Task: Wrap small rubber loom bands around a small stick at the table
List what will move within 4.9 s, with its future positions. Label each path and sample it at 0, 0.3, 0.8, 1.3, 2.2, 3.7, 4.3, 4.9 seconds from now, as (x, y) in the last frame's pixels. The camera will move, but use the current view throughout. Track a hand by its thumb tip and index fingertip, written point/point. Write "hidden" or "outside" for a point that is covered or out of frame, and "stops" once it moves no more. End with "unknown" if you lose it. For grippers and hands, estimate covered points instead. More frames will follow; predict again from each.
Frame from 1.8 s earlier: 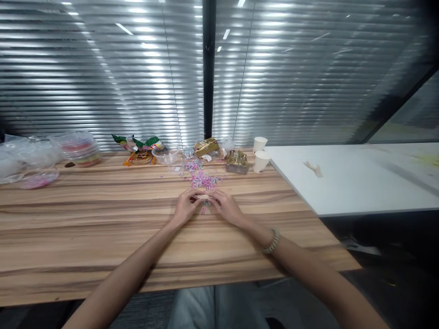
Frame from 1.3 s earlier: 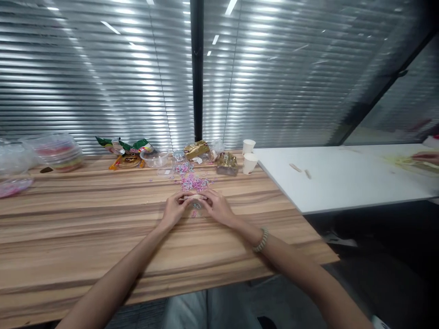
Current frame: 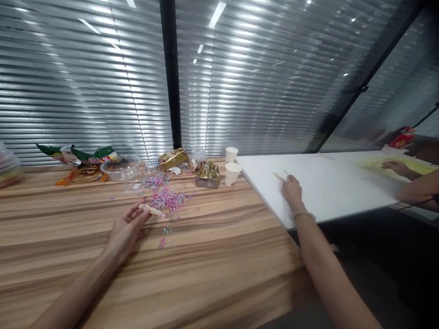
small pale wooden stick: (153, 210) (154, 210) (149, 212) (148, 218) hidden hidden hidden hidden
pair of small pale wooden sticks: (282, 176) (278, 176) (271, 182) (154, 226) (133, 254) (111, 274) (130, 248) (139, 246)
right hand: (287, 183)/(287, 177) (280, 181)/(277, 179) (276, 187)/(273, 184) (192, 208)/(193, 202) (177, 223)/(181, 218) (174, 230)/(170, 223) (181, 224)/(178, 219) (181, 222)/(177, 216)

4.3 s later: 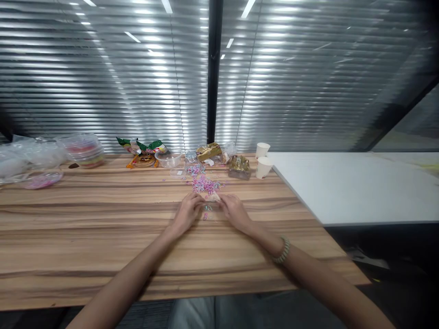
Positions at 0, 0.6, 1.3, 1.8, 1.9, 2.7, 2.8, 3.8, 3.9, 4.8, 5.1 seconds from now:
pair of small pale wooden sticks: (210, 197) (213, 199) (221, 201) (224, 199) (225, 199) (223, 201) (223, 200) (225, 199) (224, 199) (212, 204) (211, 203)
left hand: (204, 205)/(208, 204) (205, 209)/(209, 207) (213, 205)/(214, 202) (211, 204)/(212, 200) (211, 204)/(212, 200) (213, 205)/(215, 207) (213, 206)/(215, 210) (212, 204)/(214, 209) (212, 205)/(216, 208) (211, 206)/(214, 204) (210, 205)/(212, 204)
right hand: (219, 203)/(216, 199) (220, 200)/(215, 196) (212, 209)/(217, 209) (215, 203)/(214, 204) (215, 202)/(214, 203) (215, 204)/(214, 206) (214, 205)/(214, 206) (215, 202)/(215, 204) (215, 202)/(215, 204) (213, 205)/(215, 217) (214, 206)/(210, 214)

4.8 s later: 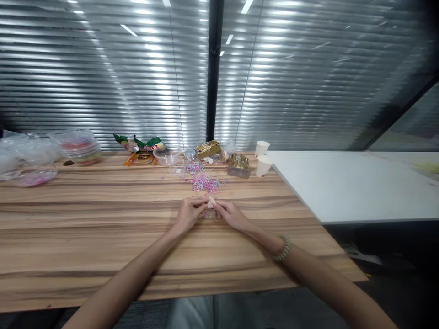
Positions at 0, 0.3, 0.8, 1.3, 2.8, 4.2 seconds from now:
left hand: (210, 205)/(213, 202) (210, 203)/(212, 202) (208, 201)/(209, 200) (209, 201)/(209, 196) (213, 203)/(212, 212) (208, 200)/(209, 199)
right hand: (213, 204)/(214, 215) (213, 204)/(210, 212) (214, 205)/(206, 205) (216, 208)/(208, 200) (218, 200)/(216, 207) (213, 210)/(210, 214)

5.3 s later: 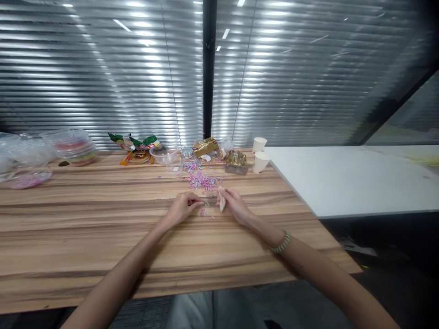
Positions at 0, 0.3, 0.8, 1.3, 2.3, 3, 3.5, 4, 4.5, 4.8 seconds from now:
pair of small pale wooden sticks: (222, 199) (219, 195) (218, 202) (217, 200) (214, 195) (208, 201) (211, 198) (216, 195) (205, 204) (204, 204)
left hand: (204, 203)/(205, 205) (204, 210)/(206, 212) (209, 203)/(209, 204) (213, 204)/(213, 202) (208, 197)/(211, 196) (211, 205)/(210, 195) (211, 203)/(215, 202) (214, 208)/(215, 215) (207, 200)/(206, 207) (206, 198)/(204, 204)
right hand: (221, 188)/(219, 195) (218, 192)/(217, 197) (209, 207)/(209, 209) (212, 202)/(215, 206) (213, 198)/(209, 194) (211, 205)/(205, 203) (214, 200)/(210, 200) (216, 194)/(214, 201) (212, 208)/(205, 206) (213, 210)/(203, 205)

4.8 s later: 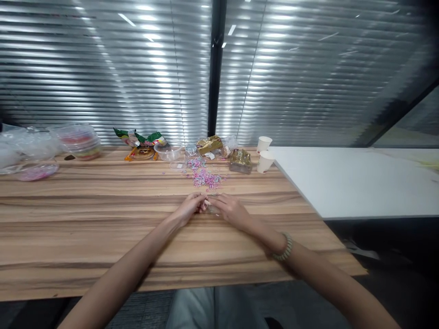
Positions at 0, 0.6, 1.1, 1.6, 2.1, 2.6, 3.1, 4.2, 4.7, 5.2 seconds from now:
pair of small pale wooden sticks: (207, 202) (207, 207) (212, 197) (213, 192) (214, 192) (213, 193) (211, 196) (213, 192) (211, 195) (214, 194)
left hand: (209, 196)/(207, 201) (209, 193)/(208, 192) (214, 199)/(215, 196) (210, 196)/(208, 190) stops
right hand: (216, 207)/(206, 202) (213, 208)/(209, 209) (215, 201)/(212, 199) (220, 194)/(217, 191) (219, 194)/(216, 189) (219, 195)/(215, 192) (218, 197)/(214, 197) (220, 194)/(217, 189) (217, 199)/(213, 193) (217, 197)/(215, 191)

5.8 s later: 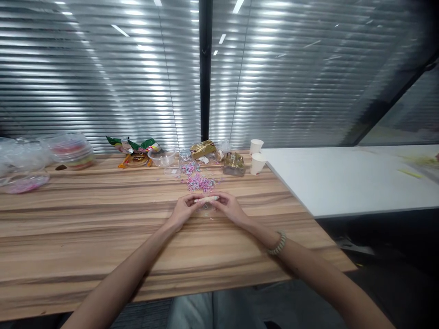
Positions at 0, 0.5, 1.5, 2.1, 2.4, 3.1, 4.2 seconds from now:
left hand: (206, 202)/(206, 198) (205, 201)/(202, 195) (203, 195)/(199, 192) (205, 198)/(202, 195) (204, 198)/(202, 194) (204, 200)/(202, 198) (205, 201)/(205, 198)
right hand: (211, 202)/(208, 195) (209, 202)/(206, 197) (213, 192)/(210, 190) (214, 193)/(210, 191) (212, 197)/(208, 194) stops

